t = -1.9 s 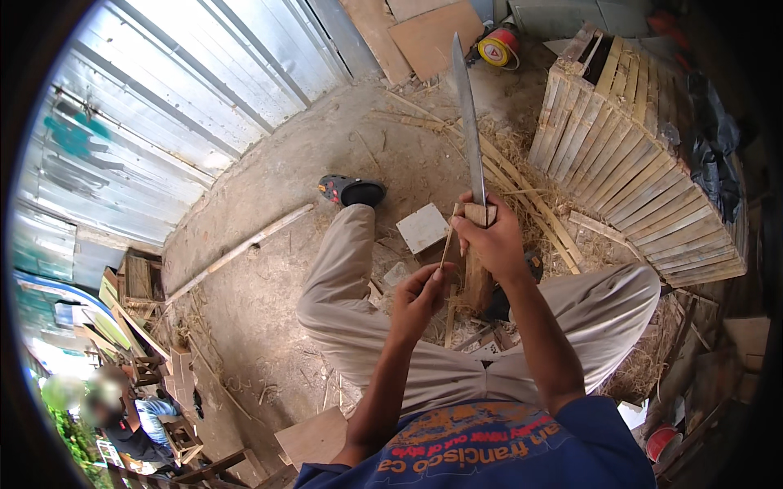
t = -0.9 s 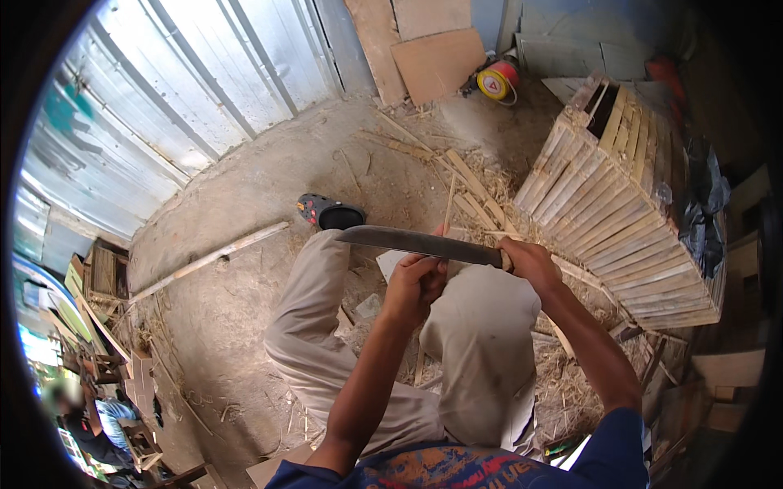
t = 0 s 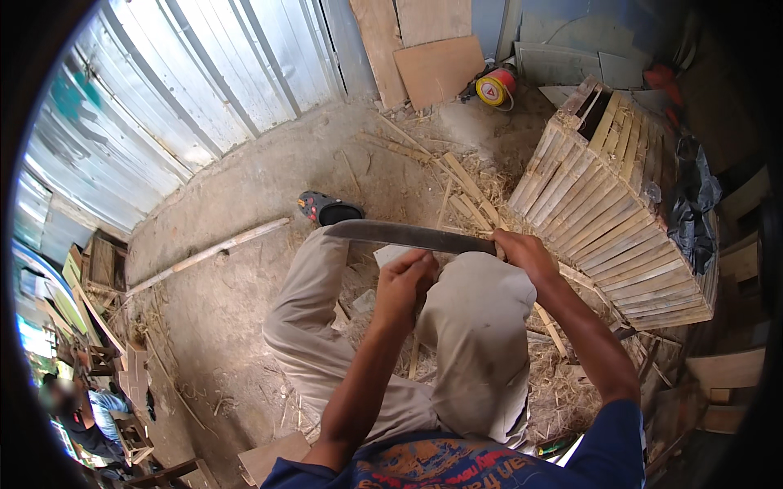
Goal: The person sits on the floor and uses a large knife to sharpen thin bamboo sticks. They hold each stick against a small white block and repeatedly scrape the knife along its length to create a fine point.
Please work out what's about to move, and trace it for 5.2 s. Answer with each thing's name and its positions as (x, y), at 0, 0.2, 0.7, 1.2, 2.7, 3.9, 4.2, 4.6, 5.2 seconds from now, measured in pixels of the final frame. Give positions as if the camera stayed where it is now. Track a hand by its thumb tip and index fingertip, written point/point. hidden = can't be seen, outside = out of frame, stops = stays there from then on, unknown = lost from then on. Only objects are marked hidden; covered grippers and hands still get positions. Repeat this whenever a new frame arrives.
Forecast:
large knife with wooden handle: (440, 241) (444, 233) (447, 233) (450, 230) (446, 231) (460, 223) (452, 231) (451, 232) (462, 230)
thin bamboo stick: (438, 226) (431, 296) (432, 302) (435, 303) (435, 258) (434, 290) (442, 222) (438, 252) (420, 238)
left hand: (430, 259)/(434, 240) (428, 299)/(433, 280) (427, 309)/(433, 287) (429, 310)/(436, 289) (430, 276)/(437, 277) (428, 298)/(436, 293) (438, 240)/(443, 235) (437, 266)/(442, 263) (415, 256)/(431, 257)
right hand: (500, 257)/(494, 247) (504, 262)/(500, 252) (505, 265)/(506, 254) (507, 259)/(508, 253) (513, 255)/(511, 246) (513, 262)/(515, 252) (511, 259)/(515, 249) (508, 264)/(512, 250) (516, 259)/(520, 252)

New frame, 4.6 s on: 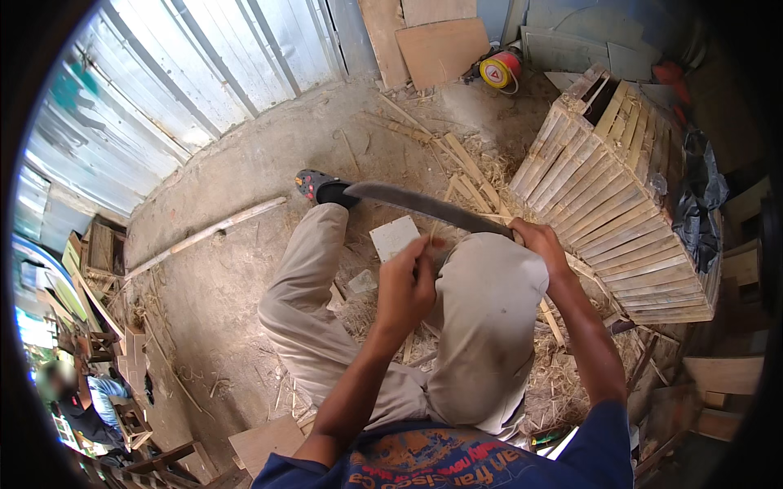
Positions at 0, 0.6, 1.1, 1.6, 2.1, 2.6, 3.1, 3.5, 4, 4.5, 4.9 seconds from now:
large knife with wooden handle: (448, 213) (460, 211) (450, 220) (476, 199) (450, 216) (463, 211) (437, 215) (443, 216) (455, 209) (443, 217) (457, 209)
thin bamboo stick: (433, 232) (414, 217) (414, 225) (390, 255) (394, 222) (396, 258) (416, 211) (420, 238) (423, 273) (425, 239) (427, 267)
left hand: (431, 246)/(437, 243) (408, 235)/(425, 237) (408, 241)/(421, 248) (387, 270)/(403, 268) (391, 238)/(401, 243) (391, 265)/(403, 264) (410, 220)/(415, 196) (413, 244)/(420, 219) (415, 276)/(426, 244) (416, 244)/(426, 213) (413, 280)/(427, 245)
right hand: (507, 247)/(512, 233) (515, 242)/(520, 235) (520, 244)/(519, 232) (519, 253)/(525, 246) (513, 243)/(513, 231) (523, 248)/(525, 236) (507, 237)/(507, 226) (511, 241)/(507, 230) (516, 245)/(521, 239) (514, 244)/(510, 230) (519, 245)/(518, 233)

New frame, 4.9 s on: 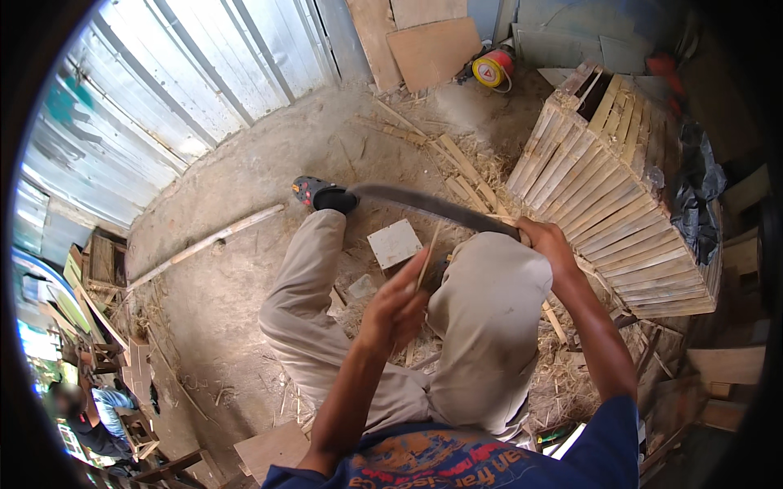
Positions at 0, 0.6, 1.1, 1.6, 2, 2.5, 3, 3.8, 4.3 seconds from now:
large knife with wooden handle: (453, 211) (437, 217) (442, 216) (436, 217) (443, 221) (453, 212) (448, 216) (493, 174) (537, 147)
thin bamboo stick: (423, 271) (417, 210) (425, 232) (416, 214) (418, 239) (410, 275) (416, 268) (374, 260) (366, 255)
left hand: (410, 285)/(423, 249) (412, 222)/(417, 192) (417, 246)/(427, 214) (412, 228)/(420, 195) (412, 247)/(417, 215) (402, 289)/(412, 253) (415, 260)/(427, 252) (364, 285)/(382, 248) (364, 264)/(380, 249)
right hand: (516, 246)/(514, 233) (506, 243)/(500, 232) (509, 246)/(511, 238) (509, 243)/(509, 233) (514, 243)/(510, 229) (517, 247)/(518, 235) (513, 248)/(511, 234) (517, 219)/(527, 219) (518, 220)/(525, 215)

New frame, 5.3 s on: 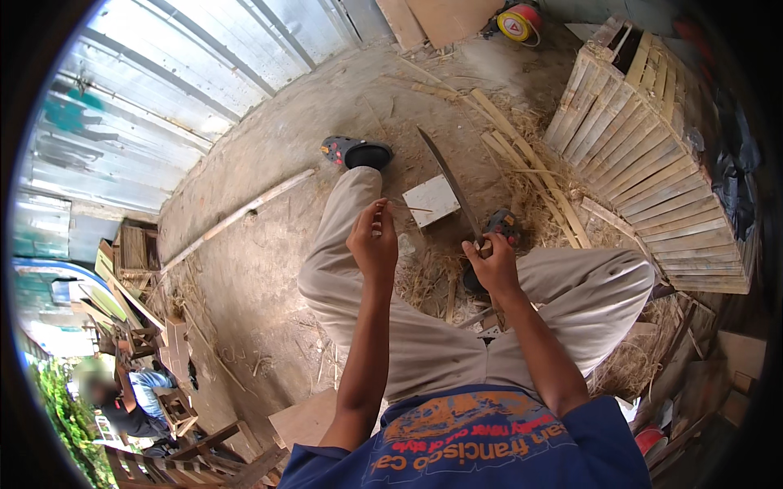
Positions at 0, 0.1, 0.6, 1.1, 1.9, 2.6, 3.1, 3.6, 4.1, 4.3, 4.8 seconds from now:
large knife with wooden handle: (462, 203) (469, 212) (442, 225) (409, 230) (420, 233) (428, 233) (400, 221) (417, 221) (423, 224) (424, 225) (417, 234)
left hand: (387, 206)/(385, 200) (389, 205)/(387, 200) (384, 210)/(382, 208) (385, 210)/(385, 212) (388, 216)/(386, 217) (397, 203)/(394, 209) (389, 209)/(387, 214) (396, 199)/(395, 201) (396, 197)/(391, 202) (392, 197)/(388, 202) (388, 201)/(386, 205)
right hand: (465, 245)/(478, 241) (468, 249)/(481, 251) (453, 254)/(459, 251) (414, 247)/(418, 248) (421, 249)/(425, 249) (436, 251)/(439, 258) (415, 248)/(419, 254) (428, 247)/(431, 255) (428, 248)/(432, 258) (426, 251)/(430, 260) (422, 257)/(426, 262)

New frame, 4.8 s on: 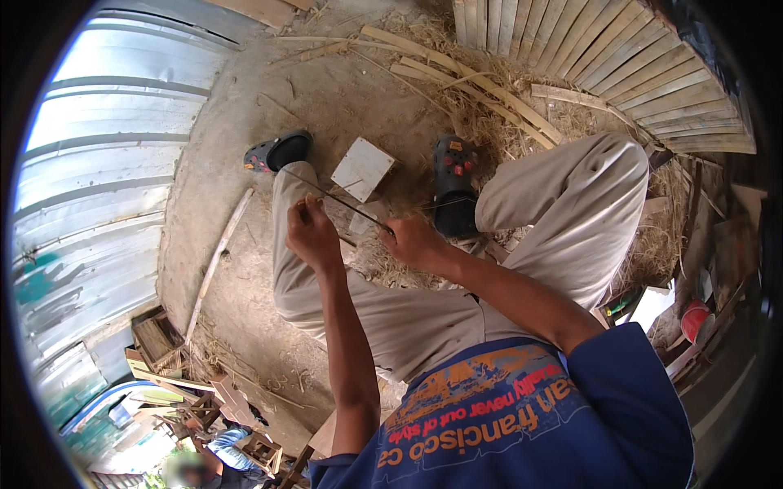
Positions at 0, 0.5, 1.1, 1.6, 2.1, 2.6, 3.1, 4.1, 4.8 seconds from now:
large knife with wooden handle: (358, 211) (362, 206) (364, 206) (366, 205) (380, 202) (364, 208) (371, 211) (347, 210) (377, 206)
right hand: (374, 233)/(382, 233) (379, 230)/(388, 229) (385, 220)/(397, 227) (394, 220)/(405, 226) (400, 221)/(413, 230) (371, 231)/(384, 241) (388, 226)/(401, 234) (372, 229)/(385, 235) (388, 230)/(401, 236)

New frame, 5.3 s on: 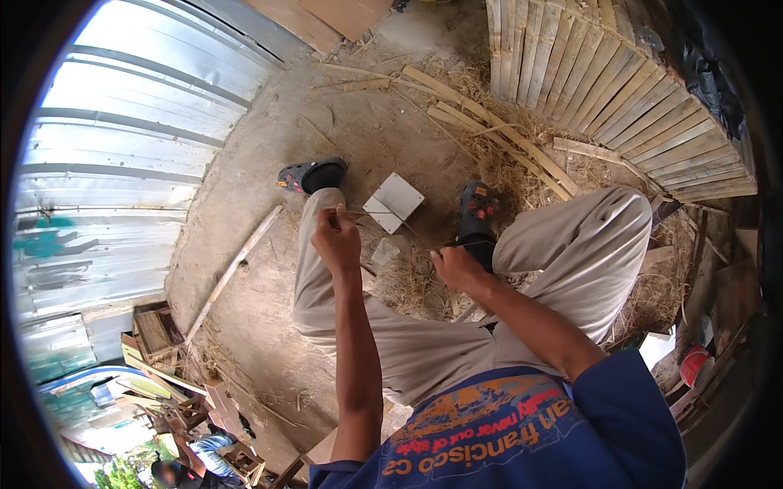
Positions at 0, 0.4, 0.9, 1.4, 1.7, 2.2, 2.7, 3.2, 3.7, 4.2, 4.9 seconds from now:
large knife with wooden handle: (414, 232) (404, 238) (405, 243) (409, 246) (410, 240) (401, 251) (389, 256) (411, 250) (407, 255) (411, 254) (416, 256)
left hand: (340, 205)/(341, 215) (343, 202)/(344, 213) (337, 206)/(339, 217) (335, 215)/(338, 219) (339, 228)/(341, 225) (340, 227)/(342, 225) (339, 238)/(341, 238) (338, 228)/(341, 230) (343, 238)/(344, 235) (340, 228)/(339, 227) (338, 230)/(340, 233)
right hand: (428, 256)/(439, 265) (411, 257)/(422, 267) (422, 259)/(433, 270) (423, 262)/(437, 273) (419, 262)/(431, 268) (419, 265)/(431, 273) (415, 271)/(429, 278) (438, 265)/(448, 273) (415, 274)/(427, 283) (426, 267)/(440, 281) (436, 272)/(448, 287)

